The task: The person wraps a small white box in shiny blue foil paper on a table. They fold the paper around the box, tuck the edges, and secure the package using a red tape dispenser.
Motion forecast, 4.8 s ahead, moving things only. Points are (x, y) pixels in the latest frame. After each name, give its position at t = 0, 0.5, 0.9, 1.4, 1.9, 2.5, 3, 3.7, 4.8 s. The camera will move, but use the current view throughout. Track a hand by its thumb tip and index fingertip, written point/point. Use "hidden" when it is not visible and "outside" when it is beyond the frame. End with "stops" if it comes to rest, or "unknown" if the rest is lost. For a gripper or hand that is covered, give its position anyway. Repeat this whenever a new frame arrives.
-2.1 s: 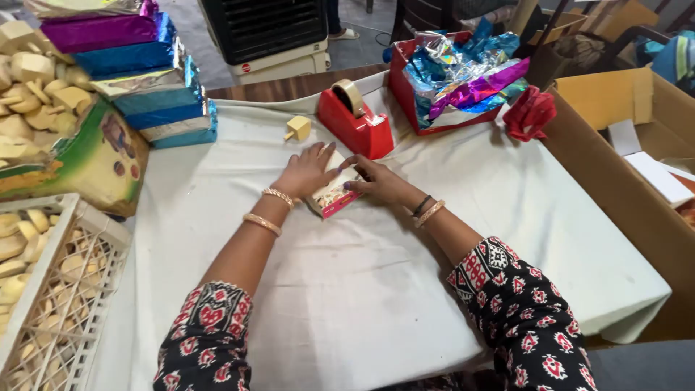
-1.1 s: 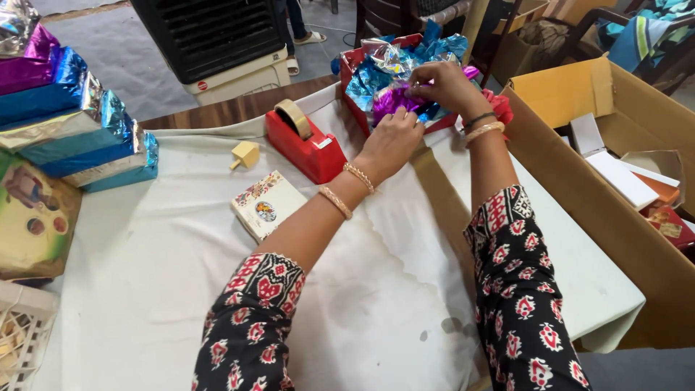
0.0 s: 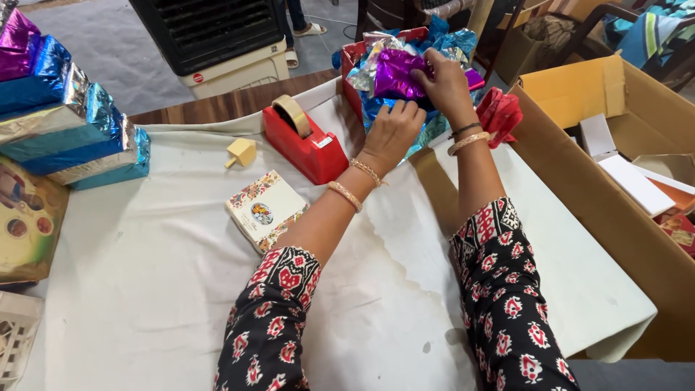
dark blue foil sheet with silver back: hidden (420, 107) (410, 100) (408, 85) (407, 109) (403, 87) (408, 96) (422, 84) (421, 83)
purple foil sheet: (400, 74) (394, 69) (400, 65) (395, 63) (415, 74) (425, 74) (421, 67) hidden (446, 50)
light blue foil sheet: (426, 126) (411, 128) (411, 128) (411, 128) (411, 128) (411, 128) (423, 120) (422, 114) (432, 118)
left hand: (411, 121)/(413, 121) (399, 101)/(411, 88) (398, 79)/(397, 70) (394, 92)/(394, 84) (395, 106)/(409, 99) (413, 99)/(410, 72) (409, 58)/(411, 63) (418, 98)/(423, 73) (410, 115)/(412, 69)
right hand: (409, 73)/(423, 65) (418, 90)/(412, 86) (411, 111)/(403, 88) (421, 90)/(412, 86) (427, 97)/(412, 92) (420, 94)/(423, 84) (422, 96)/(425, 89) (436, 81)/(428, 73) (431, 73)/(447, 68)

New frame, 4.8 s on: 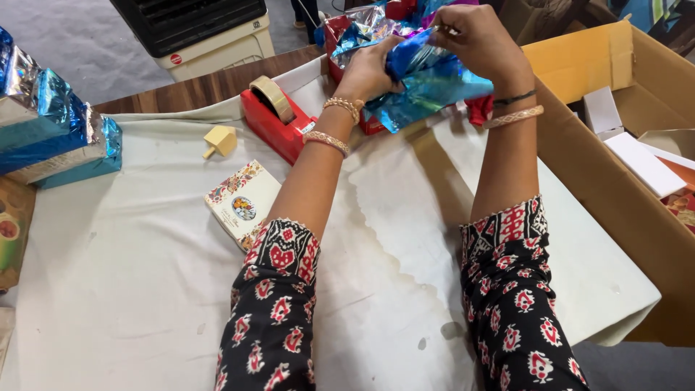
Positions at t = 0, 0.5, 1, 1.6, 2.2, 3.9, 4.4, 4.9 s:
dark blue foil sheet with silver back: (413, 54) (411, 63) (416, 65) (413, 66) (414, 88) (483, 56) (301, 180) (248, 246)
purple foil sheet: (440, 15) (427, 26) (435, 27) (422, 26) (446, 10) hidden (429, 50) (431, 36)
light blue foil sheet: (426, 92) (428, 97) (427, 98) (421, 101) (410, 111) (367, 89) stops
left hand: (402, 90)/(403, 39) (404, 102)/(402, 55) (405, 103)/(403, 56) (408, 102)/(412, 52) (381, 82)/(406, 66) outside (238, 127)/(239, 110) (200, 189)/(188, 176)
right hand: (423, 42)/(441, 36) (426, 60)/(415, 42) (434, 69)/(434, 42) (437, 53)/(431, 38) (407, 34)/(400, 49) (424, 89)/(429, 77) (415, 37)/(424, 31) (359, 26)/(362, 16)

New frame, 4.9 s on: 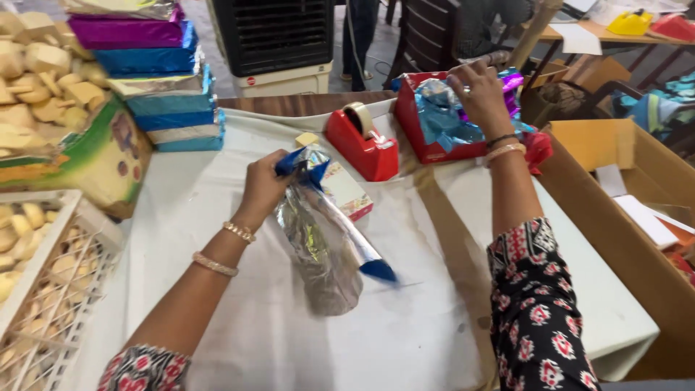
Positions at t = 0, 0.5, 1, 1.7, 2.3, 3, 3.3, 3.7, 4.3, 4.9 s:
small white patterned box: (345, 192) (345, 192) (345, 192) (345, 192) (345, 192) (368, 168) (338, 167) (325, 193) (325, 206) (314, 230)
dark blue foil sheet with silver back: (324, 228) (312, 248) (329, 234) (368, 248) (340, 231) (329, 237) (348, 261) (339, 267) (325, 250) (308, 260)
purple foil sheet: (506, 92) (489, 100) stops
left hand: (299, 172)/(294, 161) (301, 175)/(291, 162) (296, 162)/(292, 163) (373, 230)/(374, 220) (349, 240)/(355, 212) (348, 228)/(361, 208) (357, 257)/(357, 214) (342, 245)/(341, 215) (326, 230)/(322, 196) (316, 215)/(325, 202)
right hand: (450, 78)/(451, 72) (315, 198)/(311, 154) (350, 169)/(349, 164) (353, 181)/(352, 171) (365, 174)/(374, 172) (375, 168)/(383, 140) (356, 171)/(359, 147) (342, 209)/(344, 174) (351, 226)/(349, 201) (332, 250)/(327, 219)

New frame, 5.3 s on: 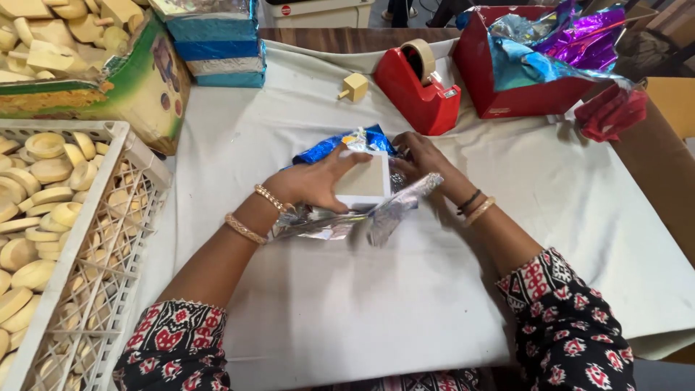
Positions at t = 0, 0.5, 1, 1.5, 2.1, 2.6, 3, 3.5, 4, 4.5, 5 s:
small white patterned box: (361, 179) (359, 170) (363, 173) (361, 174) (363, 176) (364, 173) (364, 173) (354, 173) (340, 175) (343, 167) (345, 159)
dark blue foil sheet with silver back: (353, 212) (347, 211) (353, 213) (344, 218) (348, 217) (356, 213) (351, 213) (357, 196) (356, 187) (361, 176) (353, 173)
left hand: (346, 214)/(369, 157) (343, 209)/(365, 154) (347, 207)/(369, 156) (346, 207)/(367, 157) (349, 207)/(369, 156) (350, 206)/(369, 155) (350, 207)/(369, 154) (351, 191)/(367, 145) (351, 162)/(339, 144) (340, 186)/(343, 177) (346, 166)/(337, 154)
right hand: (392, 161)/(397, 142) (408, 142)/(410, 140) (412, 139)/(409, 134) (395, 149)/(395, 137) (412, 162)/(413, 146) (417, 262)/(399, 242) (406, 192)/(407, 183) (388, 159)/(391, 151) (385, 167)/(379, 162) (382, 173)/(383, 163) (385, 180)/(378, 169)

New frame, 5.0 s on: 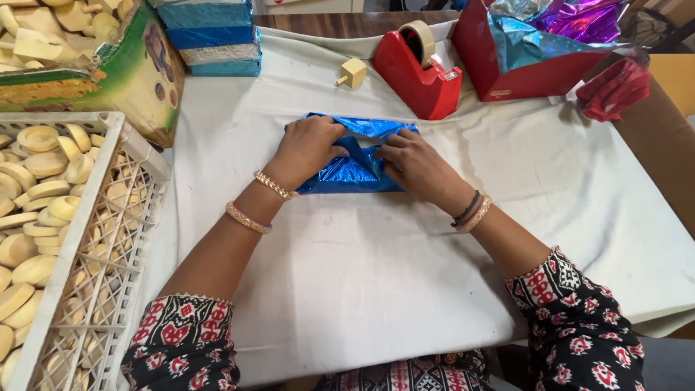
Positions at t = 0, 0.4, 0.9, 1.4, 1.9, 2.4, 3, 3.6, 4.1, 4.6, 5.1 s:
small white patterned box: (346, 145) (348, 139) (341, 134) (353, 135) (365, 136) (377, 137) (359, 134) (374, 140) hidden hidden hidden
dark blue foil sheet with silver back: (354, 161) (348, 162) (343, 161) (338, 153) (368, 158) (368, 154) (360, 159) (367, 164) stops
left hand: (346, 154)/(336, 142) (328, 153)/(319, 143) (306, 136)/(305, 137) (360, 171)/(361, 170) (368, 175)/(362, 167) (366, 187)/(372, 154) (361, 189)/(370, 147) (353, 202)/(369, 152) (354, 199)/(368, 145) (359, 197)/(365, 138) (363, 165)/(354, 137)
right hand: (387, 167)/(379, 156) (368, 160)/(377, 153) (367, 162)/(357, 155) (376, 162)/(364, 147) (412, 134)/(419, 129) (402, 141)/(409, 114) (385, 153)/(383, 126) (393, 126)/(386, 109) (378, 88)/(376, 81) (382, 140)/(386, 130) (380, 155)/(374, 135)

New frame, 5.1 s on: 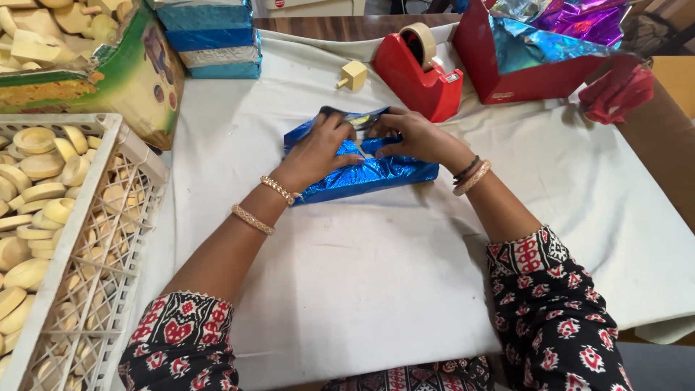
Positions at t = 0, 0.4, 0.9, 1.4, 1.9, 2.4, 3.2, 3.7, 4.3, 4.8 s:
left hand: (361, 166)/(352, 139) (356, 156)/(348, 146) (357, 149)/(352, 139) (354, 147)/(348, 138) (366, 154)/(357, 157) (364, 164)/(356, 164) (356, 168)/(366, 155) stops
right hand: (378, 157)/(372, 137) (373, 149)/(366, 138) (368, 148)/(371, 132) (362, 151)/(365, 143) (365, 152)/(365, 140) (370, 134)/(369, 127) (383, 163)/(385, 139) (454, 70)/(457, 69) (446, 63)/(452, 63) (454, 60)/(459, 57)

